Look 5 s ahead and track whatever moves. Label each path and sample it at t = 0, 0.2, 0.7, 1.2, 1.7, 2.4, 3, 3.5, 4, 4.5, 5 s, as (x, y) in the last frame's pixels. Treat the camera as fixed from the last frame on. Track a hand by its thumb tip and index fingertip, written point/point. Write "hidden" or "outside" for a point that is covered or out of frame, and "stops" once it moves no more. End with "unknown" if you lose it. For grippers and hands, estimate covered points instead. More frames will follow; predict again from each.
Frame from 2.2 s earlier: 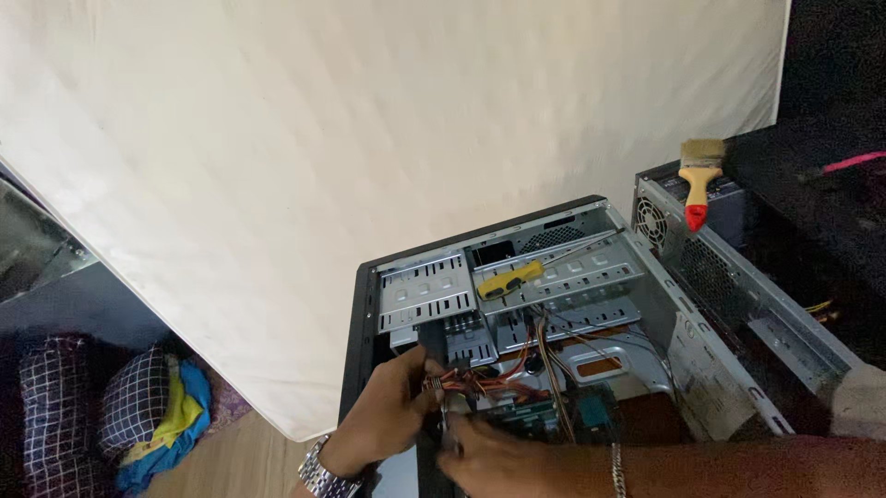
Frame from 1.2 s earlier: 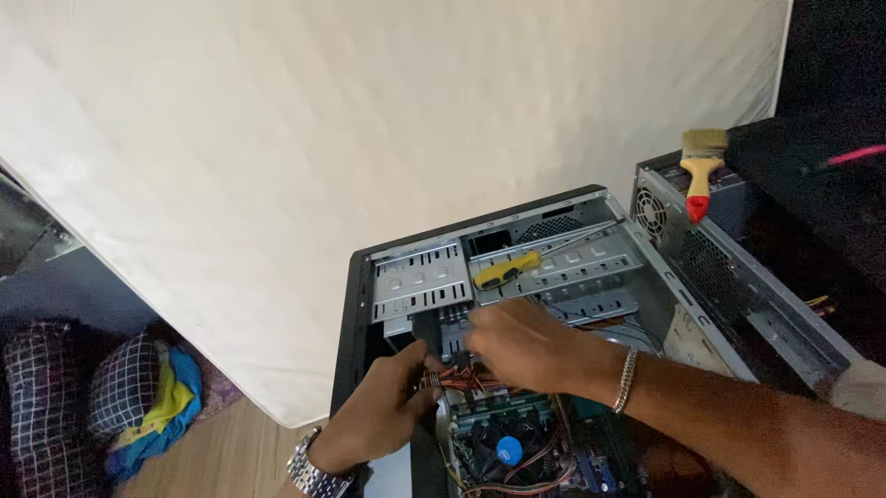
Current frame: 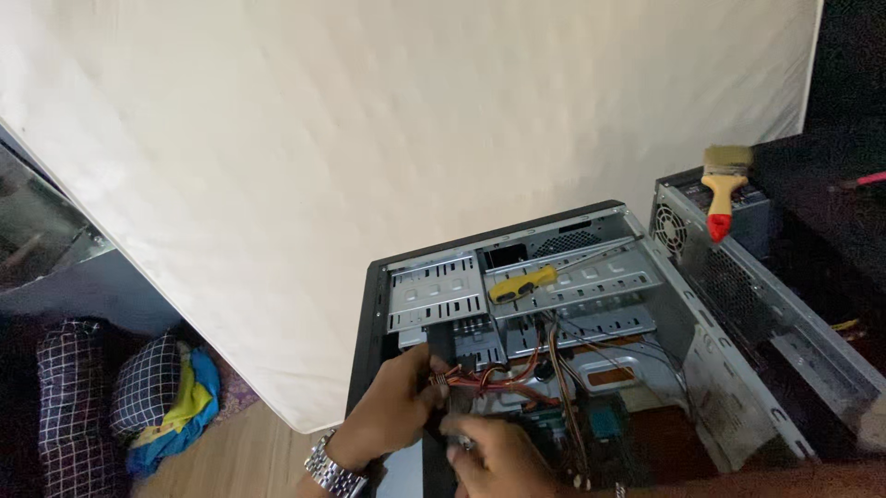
red, orange and black power cable bundle: (460, 379) (454, 381) (439, 381) (454, 390) (456, 398) (460, 388) (457, 386) (446, 387) (447, 393) (450, 395) (456, 399)
left hand: (440, 384)/(446, 381) (438, 397)/(453, 384) (448, 398)/(430, 398) (456, 408)/(441, 397) (455, 405)/(449, 404) (444, 395)/(443, 390) (446, 394)/(442, 390) (442, 395)/(445, 393) (453, 405)/(440, 403) (450, 414)/(428, 400) (454, 408)/(448, 408)
right hand: (451, 451)/(436, 430) (438, 431)/(437, 423) (443, 373)/(468, 388) (437, 353)/(452, 350) (457, 373)/(476, 361) (445, 470)/(454, 458) (444, 453)/(434, 404) (478, 442)/(515, 438) (449, 357)/(451, 356) (446, 371)/(449, 371) (475, 345)/(481, 364)

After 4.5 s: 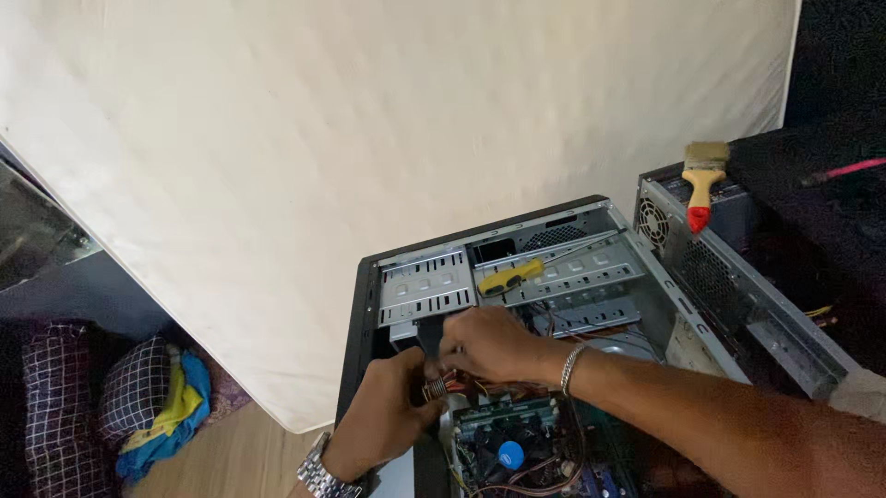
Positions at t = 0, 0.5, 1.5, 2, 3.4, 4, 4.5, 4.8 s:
left hand: (444, 405)/(422, 391) (448, 399)/(442, 398) (442, 385)/(448, 390) (442, 395)/(455, 393) (443, 382)/(448, 390) (441, 375)/(434, 387) (438, 372)/(418, 389) (424, 373)/(413, 382)
right hand: (440, 364)/(442, 364) (467, 338)/(474, 356) (467, 441)/(481, 449) (466, 411)/(458, 409) (456, 367)/(451, 378) (458, 368)/(451, 377) (458, 375)/(456, 373) (469, 388)/(456, 378)

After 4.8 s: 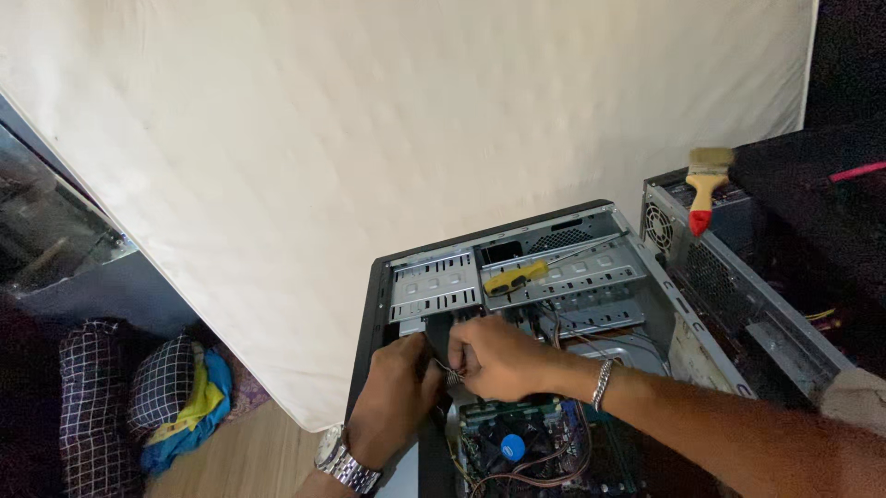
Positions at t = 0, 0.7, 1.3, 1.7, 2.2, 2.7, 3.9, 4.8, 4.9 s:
red, orange and black power cable bundle: (451, 375) (452, 375) (459, 374) (458, 378) (458, 362) (483, 360) (497, 358) (520, 360) (518, 358)
left hand: (428, 365)/(418, 372) (434, 358)/(435, 370) (456, 358)/(430, 376) (449, 361)/(426, 381) (437, 346)/(432, 354) (464, 376)/(455, 355) (475, 312)/(480, 305) (510, 338)/(495, 340) (509, 345)/(496, 343)
right hand: (470, 381)/(458, 370) (462, 385)/(491, 389) (473, 371)/(503, 363) (475, 377)/(505, 366) (481, 355)/(512, 367) (521, 363)/(548, 352) (514, 338)/(537, 344) (530, 337)/(554, 348) (530, 350)/(555, 356)

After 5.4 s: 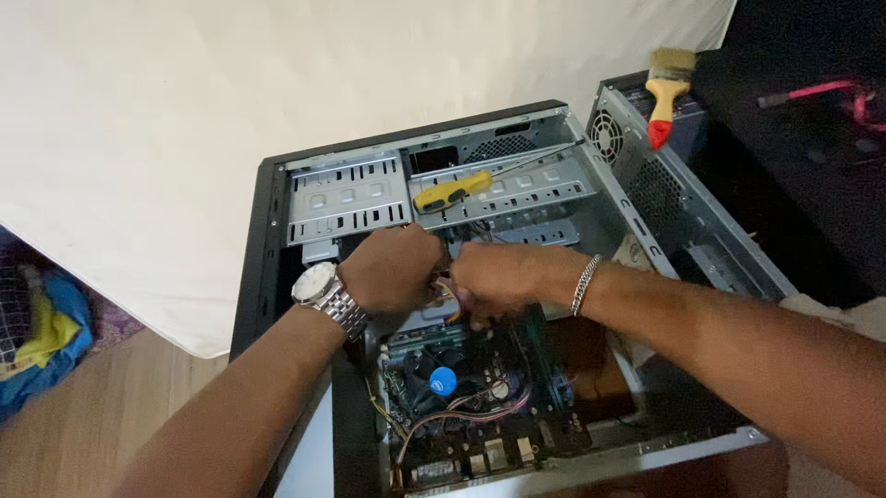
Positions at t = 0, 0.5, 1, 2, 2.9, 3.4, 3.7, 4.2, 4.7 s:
left hand: (432, 286)/(419, 268) (434, 283)/(419, 276) (431, 281)/(428, 261) (427, 308)/(426, 272) (424, 308)/(433, 280) (438, 310)/(414, 292) (441, 300)/(413, 285) (480, 300)/(470, 271) (446, 445)/(453, 418)
right hand: (481, 335)/(493, 312) (452, 320)/(465, 304) (467, 307)/(490, 308) (474, 323)/(483, 304) unknown

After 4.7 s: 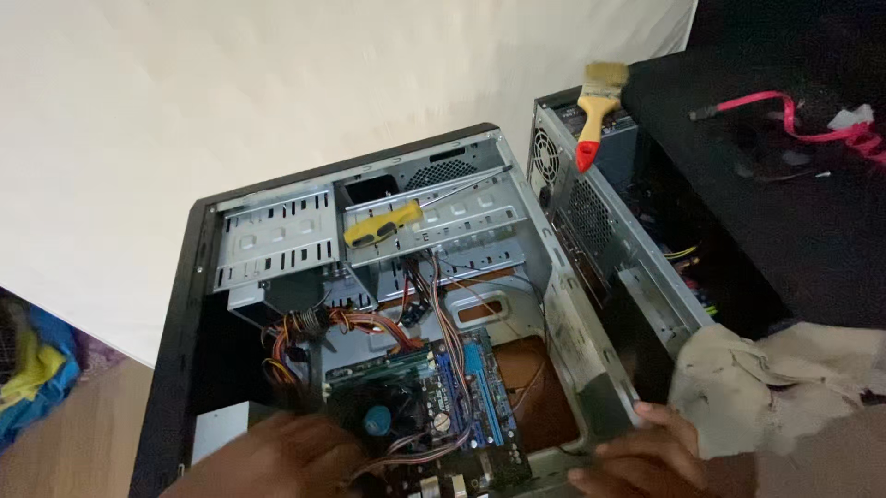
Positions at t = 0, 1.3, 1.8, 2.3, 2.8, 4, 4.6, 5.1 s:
thin dark connector wires: (491, 284) (481, 297) (459, 261) (497, 300) (515, 311) (454, 263) (429, 258) (429, 286)
left hand: (365, 495)/(379, 465) (465, 278)/(456, 264) (436, 285)/(443, 277) (431, 273)/(465, 262) (452, 262)/(423, 276) (416, 242)/(433, 251) (428, 259)/(430, 273) (434, 266)/(418, 295)
right hand: (592, 470)/(635, 413) (507, 345)/(515, 259) (503, 261)/(492, 259) (590, 364)/(568, 340) (612, 363)/(602, 357) (490, 365)/(529, 354) (425, 268)/(447, 284) (477, 322)/(477, 353)

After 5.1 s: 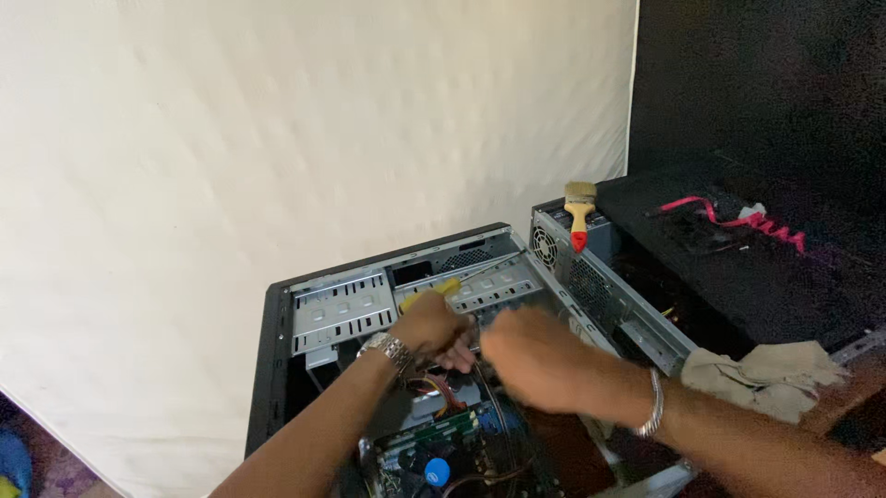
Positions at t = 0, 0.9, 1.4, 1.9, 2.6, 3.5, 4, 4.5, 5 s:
thin dark connector wires: (476, 333) (486, 361) (449, 357) (455, 301) (443, 305) (433, 326) stops
left hand: (474, 322)/(465, 344) (476, 329)/(479, 347) (463, 341)/(454, 355) (458, 338)/(448, 347) (444, 313)/(439, 327) (433, 352)/(433, 353) (422, 348)/(427, 342) (430, 331)/(426, 345) (428, 329)/(429, 340)
right hand: (515, 363)/(521, 384) (561, 293)/(536, 293) (465, 372)/(464, 373) (451, 267)/(448, 273) (443, 298)/(432, 302) (463, 330)/(455, 341) (457, 336)/(451, 330) (442, 334)/(469, 349) (451, 332)/(465, 338)

